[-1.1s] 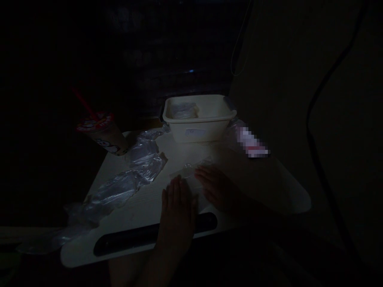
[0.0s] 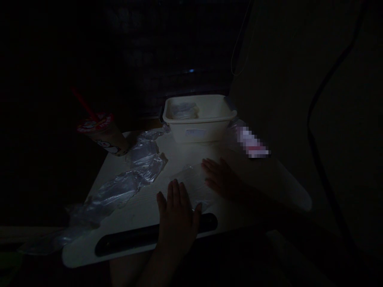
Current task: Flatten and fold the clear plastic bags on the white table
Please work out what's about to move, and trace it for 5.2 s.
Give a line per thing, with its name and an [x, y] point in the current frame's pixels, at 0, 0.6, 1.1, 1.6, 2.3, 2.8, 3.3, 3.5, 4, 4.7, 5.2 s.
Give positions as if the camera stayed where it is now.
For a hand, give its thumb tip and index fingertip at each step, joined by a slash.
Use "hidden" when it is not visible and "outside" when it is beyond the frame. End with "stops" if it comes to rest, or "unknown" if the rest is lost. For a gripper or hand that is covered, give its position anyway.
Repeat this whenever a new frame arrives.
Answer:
clear plastic bag: [193, 182] [195, 180] [197, 181] [199, 167] [194, 172] [191, 168] [192, 169] [192, 169] [196, 170] [189, 172] [191, 171]
right hand: [206, 181]/[200, 166] [215, 168]/[207, 158] [216, 166]/[208, 157] [233, 146]/[209, 148] [208, 153]/[197, 159] [206, 158]/[204, 162] [210, 158]/[210, 161] [211, 159]/[209, 159] [209, 160]/[202, 152] [186, 181]/[187, 163] [191, 179]/[193, 162]

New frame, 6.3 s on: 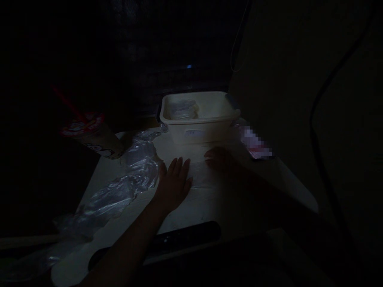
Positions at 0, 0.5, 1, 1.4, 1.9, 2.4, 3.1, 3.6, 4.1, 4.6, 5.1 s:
clear plastic bag: [197, 175] [197, 176] [191, 178] [187, 165] [189, 165] [189, 172] [185, 169] [185, 172] [184, 172] [184, 172] [190, 172]
left hand: [190, 179]/[190, 162] [192, 178]/[191, 160] [188, 171]/[190, 173] [182, 165]/[183, 162] [182, 166]/[184, 164] [177, 170]/[181, 169] [185, 176]/[182, 159] [184, 182]/[184, 166] [185, 181]/[186, 167] [185, 181]/[185, 166] [186, 179]/[183, 161]
right hand: [207, 162]/[205, 158] [201, 166]/[201, 166] [190, 160]/[183, 151] [196, 158]/[196, 164] [194, 165]/[199, 170] [197, 164]/[195, 164] [183, 174]/[183, 159] [181, 183]/[182, 164] unknown

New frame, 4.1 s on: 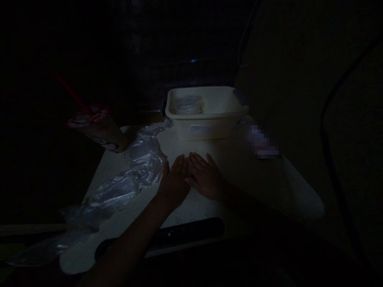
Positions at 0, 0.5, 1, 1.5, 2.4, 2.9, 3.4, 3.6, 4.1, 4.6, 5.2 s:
clear plastic bag: [188, 168] [188, 168] [194, 168] [191, 165] [189, 165] [189, 161] [188, 160] [189, 160] [200, 135] [186, 93] [186, 103]

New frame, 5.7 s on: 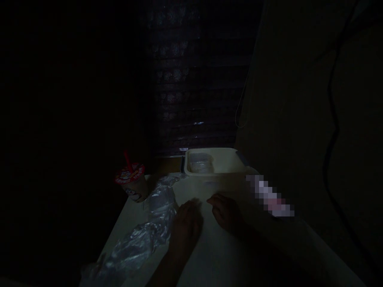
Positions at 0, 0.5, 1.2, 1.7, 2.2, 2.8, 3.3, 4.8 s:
clear plastic bag: [160, 230] [164, 221] [188, 235] [202, 211] [203, 215] [206, 209] [211, 213] [208, 214]
left hand: [197, 219]/[201, 204] [180, 216]/[178, 209] [194, 223]/[195, 218] [199, 201]/[199, 201] [193, 205]/[195, 205] [198, 205]/[199, 208] [201, 209]/[196, 194] [189, 198]/[189, 208]
right hand: [216, 207]/[206, 205] [215, 209]/[208, 208] [213, 212]/[208, 212] [212, 217]/[207, 214] [217, 205]/[215, 210] [220, 207]/[217, 198] [222, 197]/[225, 208] [225, 196]/[223, 196]

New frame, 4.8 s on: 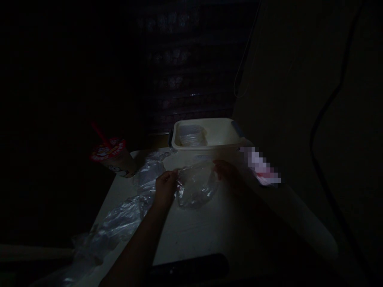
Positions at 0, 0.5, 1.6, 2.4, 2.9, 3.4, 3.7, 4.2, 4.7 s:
clear plastic bag: [196, 185] [194, 192] [200, 207] [191, 213] [206, 216] [203, 217] [202, 218] [202, 215] [200, 218]
left hand: [177, 171]/[178, 180] [175, 173]/[177, 187] [202, 220]/[199, 198] [206, 238]/[198, 209] [207, 236]/[213, 220] [219, 245]/[208, 214] [219, 244]/[209, 215] unknown
right hand: [214, 168]/[213, 169] [208, 196]/[206, 192] [218, 215]/[216, 215] [220, 237]/[211, 235] [246, 203]/[236, 194] [232, 228]/[224, 208] [232, 220]/[223, 200] [230, 194]/[224, 181] [214, 230]/[207, 205]

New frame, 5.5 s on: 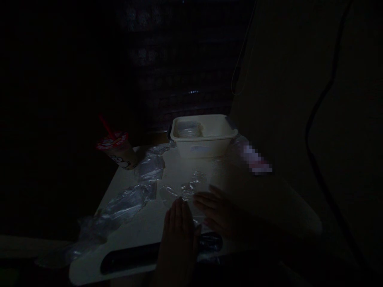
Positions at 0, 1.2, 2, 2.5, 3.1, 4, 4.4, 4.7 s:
left hand: [196, 227]/[188, 204] [198, 233]/[194, 208] [198, 233]/[194, 208] [197, 233]/[195, 207] [198, 233]/[194, 208] [192, 249]/[197, 224] [221, 257]/[225, 245] [228, 260]/[228, 241]
right hand: [205, 221]/[192, 203] [199, 174]/[196, 168] [204, 168]/[199, 163] [202, 176]/[197, 166] [198, 185]/[191, 172] [234, 178]/[234, 182] [229, 178]/[230, 181] [224, 177]/[221, 170]

